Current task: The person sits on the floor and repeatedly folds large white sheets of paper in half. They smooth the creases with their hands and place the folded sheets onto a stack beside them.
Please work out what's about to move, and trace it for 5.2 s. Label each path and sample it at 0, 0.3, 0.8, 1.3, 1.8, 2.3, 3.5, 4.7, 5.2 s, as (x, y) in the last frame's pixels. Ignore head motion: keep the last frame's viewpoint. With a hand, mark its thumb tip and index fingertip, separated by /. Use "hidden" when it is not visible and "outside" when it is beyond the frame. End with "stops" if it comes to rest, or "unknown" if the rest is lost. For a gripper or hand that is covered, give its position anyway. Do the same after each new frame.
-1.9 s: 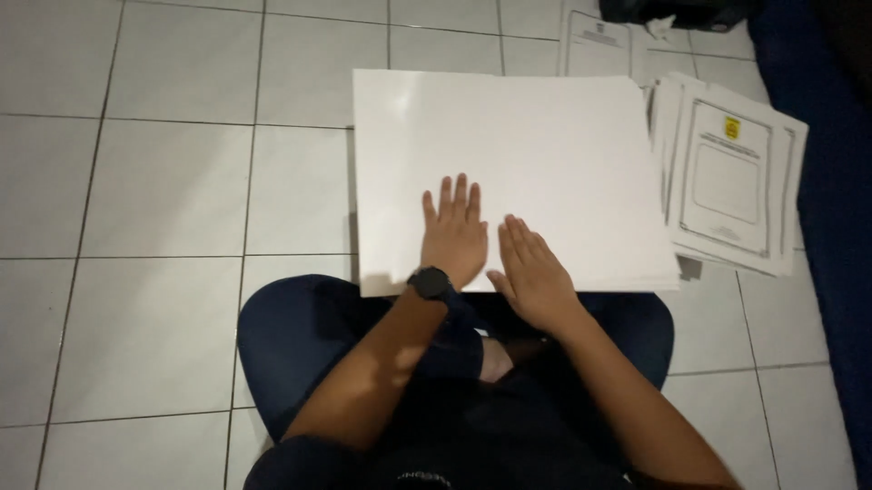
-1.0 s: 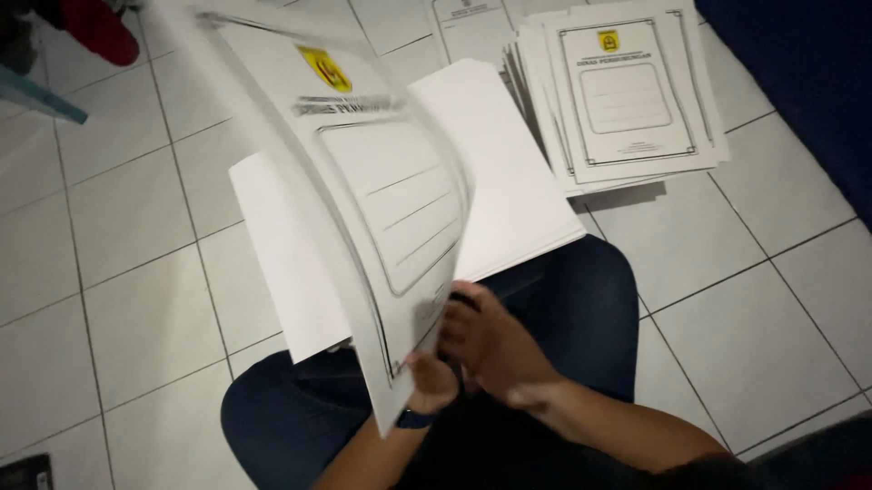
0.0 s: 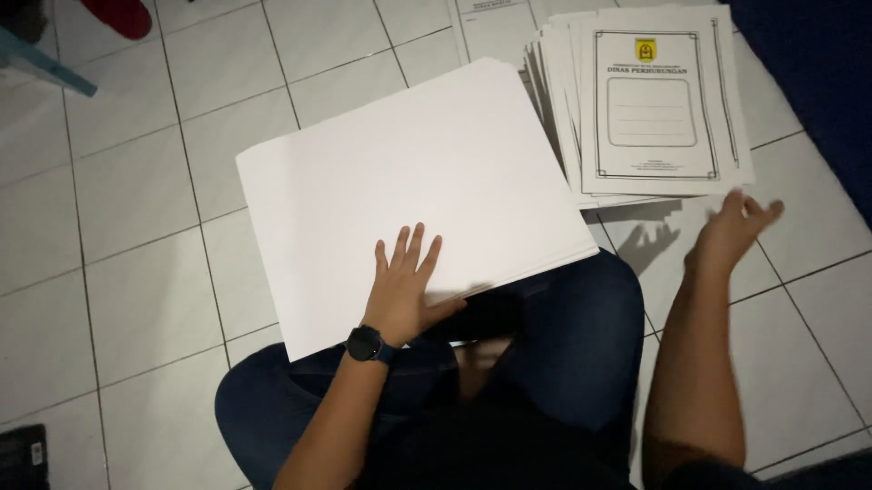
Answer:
white printed folder sheet: (413, 204) (413, 204) (395, 210) (397, 201) (312, 242) (331, 227) (346, 228) (333, 218) (503, 132)
left hand: (464, 301)/(439, 239) (460, 301)/(435, 245) (445, 294)/(427, 254) (391, 266)/(396, 247) (287, 281)/(276, 247) (371, 272)/(366, 236) (373, 269)/(361, 234) (344, 357)/(340, 325) (538, 313)/(520, 318)
right hand: (731, 197)/(767, 199) (603, 222)/(596, 215) (580, 205)/(531, 202) (450, 283)/(447, 265) (376, 314)/(394, 271) (377, 241)/(378, 201) (342, 166)/(343, 131) (489, 273)/(476, 304) (591, 238)/(590, 223)

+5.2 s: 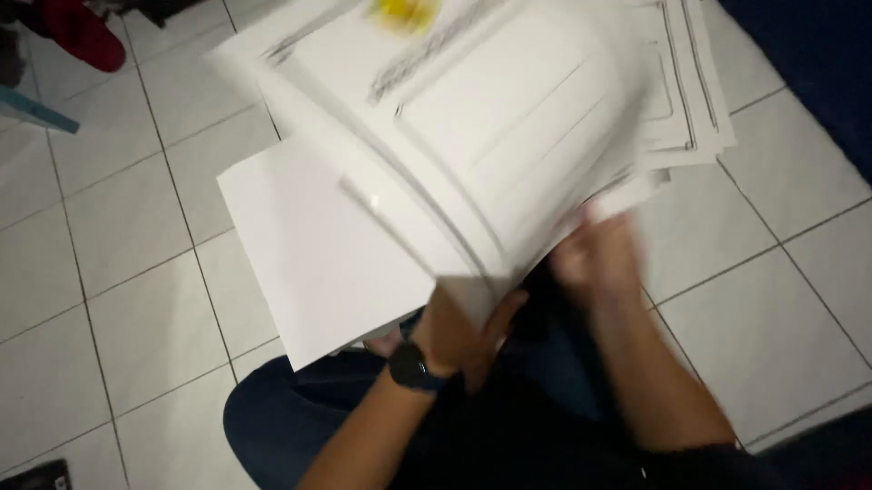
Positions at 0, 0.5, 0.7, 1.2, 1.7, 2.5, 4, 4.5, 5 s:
white printed folder sheet: (470, 122) (620, 91) (613, 84) stops
white printed folder sheet: (334, 252) (334, 252) (334, 252) (227, 264) (197, 287) (83, 335) (102, 353) (101, 351) (120, 354)
left hand: (516, 300)/(502, 306) (451, 276)/(433, 228) (451, 278)/(431, 228) (409, 264)/(398, 243) (399, 267)/(399, 250) (416, 275)/(401, 248) (181, 322)/(180, 289) (364, 273)/(351, 241) (350, 275)/(341, 243)
right hand: (566, 220)/(565, 204) (679, 139)/(703, 122) (636, 177)/(682, 150) (543, 199)/(544, 176) (539, 192)/(550, 152) (443, 220)/(457, 159) (388, 285)/(395, 267) (384, 264)/(375, 228) (349, 219)/(352, 182)

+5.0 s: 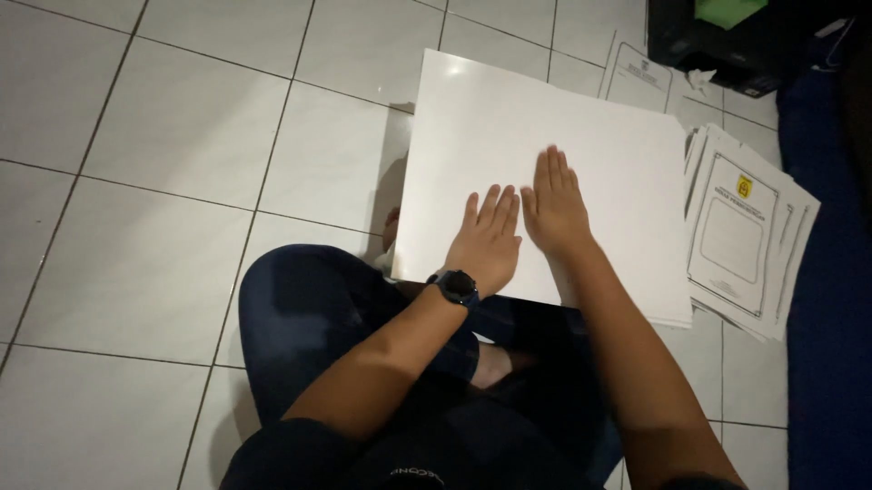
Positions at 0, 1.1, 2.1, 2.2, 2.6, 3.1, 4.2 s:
white printed folder sheet: (473, 177) (474, 177) (477, 175) (473, 175) (533, 102) (747, 233) (751, 246)
white printed folder sheet: hidden hidden hidden hidden (831, 314) (831, 314) (671, 238)
left hand: (519, 233)/(518, 199) (511, 235)/(519, 198) (491, 300)/(504, 265) (486, 297)/(498, 267) (484, 267)/(479, 262) (651, 349)/(660, 342) (584, 294)/(573, 237)
right hand: (527, 183)/(543, 154) (529, 187)/(547, 152) (713, 246)/(664, 204) (720, 253)/(673, 208) (614, 339)/(591, 332) (747, 335)/(758, 332) (695, 297)/(704, 289)

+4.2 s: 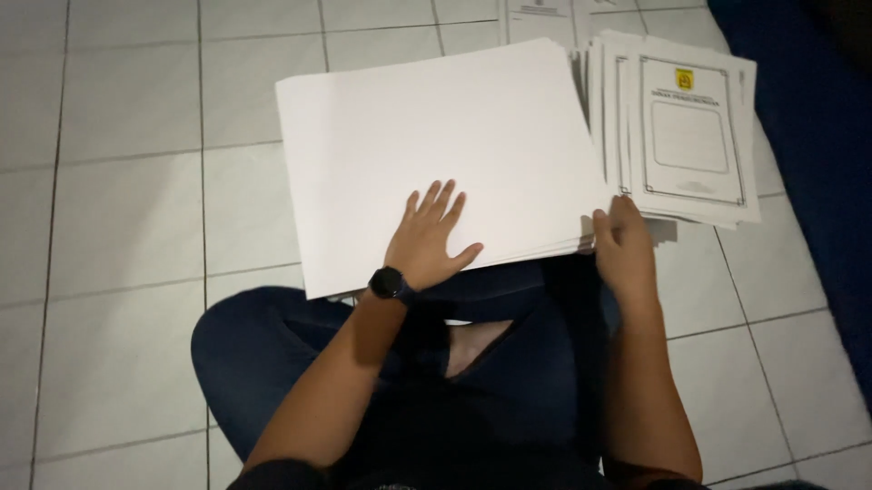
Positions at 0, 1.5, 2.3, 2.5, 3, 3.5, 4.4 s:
white printed folder sheet: (443, 166) (344, 185) (347, 182) (353, 180) (362, 185) (373, 183) (445, 169)
left hand: (484, 247)/(462, 196) (298, 199)/(297, 172) (410, 214)/(400, 179) (402, 212)/(396, 177) (408, 217)/(401, 184) (417, 217)/(408, 183) (469, 307)/(451, 266)
right hand: (598, 210)/(616, 198) (415, 242)/(434, 213) (422, 205)/(430, 167) (395, 123)/(405, 89) (413, 184)/(422, 149) (433, 253)/(442, 210) (523, 281)/(485, 267)

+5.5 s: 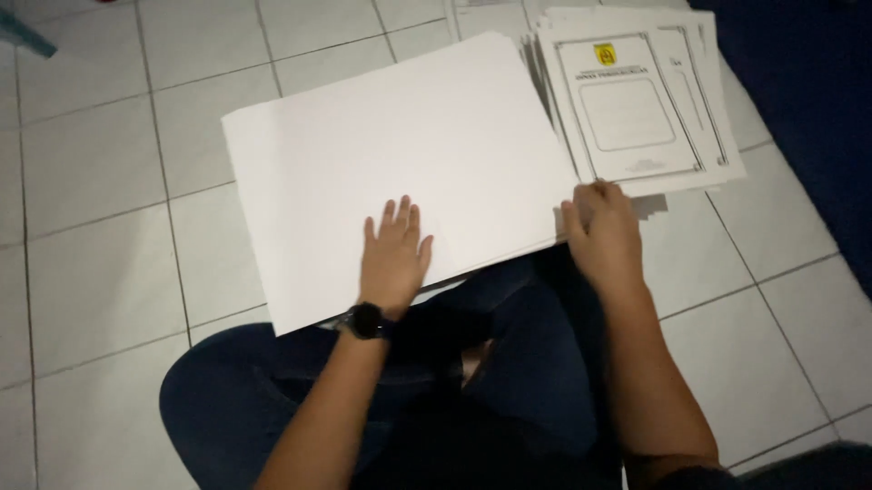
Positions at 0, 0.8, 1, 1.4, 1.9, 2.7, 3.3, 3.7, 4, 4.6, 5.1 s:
white printed folder sheet: (402, 177) (382, 189) (380, 189) (379, 189) (374, 191) (317, 190) (314, 211) (324, 200) stops
left hand: (430, 237)/(417, 209) (412, 242)/(408, 217) (411, 243)/(407, 216) (407, 246)/(406, 218) (402, 250)/(405, 219) (327, 208)/(343, 195) (387, 245)/(372, 210) (377, 243)/(368, 208) (388, 242)/(369, 206) (388, 241)/(372, 204) (406, 296)/(398, 254)
right hand: (568, 201)/(580, 188) (569, 187)/(571, 161) (584, 186)/(580, 165) (583, 186)/(583, 163) (578, 186)/(576, 159) (395, 266)/(398, 242) (408, 246)/(401, 221) (361, 167)/(365, 131) (359, 174)/(367, 135) (370, 175)/(369, 135) (507, 240)/(489, 210)

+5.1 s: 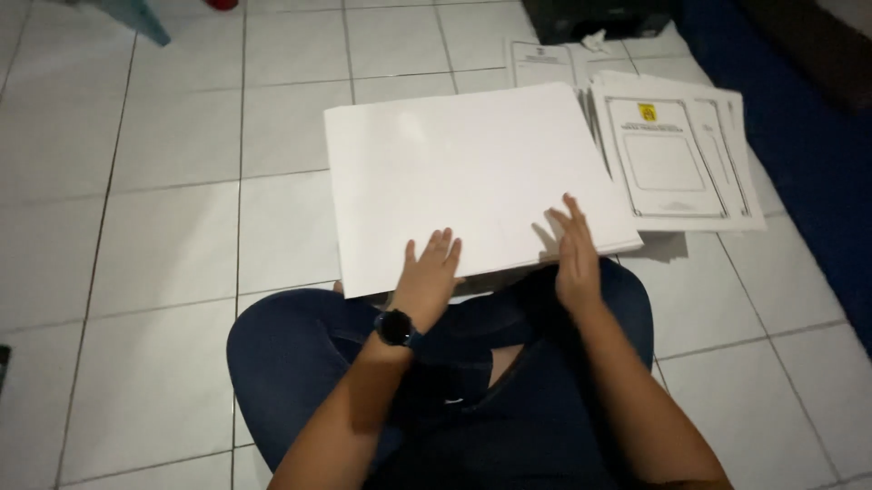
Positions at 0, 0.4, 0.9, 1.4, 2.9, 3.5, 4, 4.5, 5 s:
white printed folder sheet: (402, 191) (418, 179) (666, 140) (684, 151) stops
white printed folder sheet: hidden (532, 175) (532, 175) (532, 175) (457, 178) (459, 178) (394, 174) (373, 196) (370, 199)
left hand: (459, 279)/(458, 241) (422, 255)/(431, 236) (596, 249)/(599, 240) (512, 240)/(505, 213) (467, 237)/(479, 225) (471, 238)/(480, 224) (414, 217)/(412, 205) (427, 248)/(414, 219) (450, 235)/(435, 207)
right hand: (564, 234)/(549, 210) (572, 289)/(531, 304) (697, 214)/(720, 202) (728, 215)/(768, 222) (647, 210)/(643, 210) (595, 194)/(552, 206) (461, 257)/(468, 228) (459, 266)/(464, 242) (464, 250)/(464, 224)

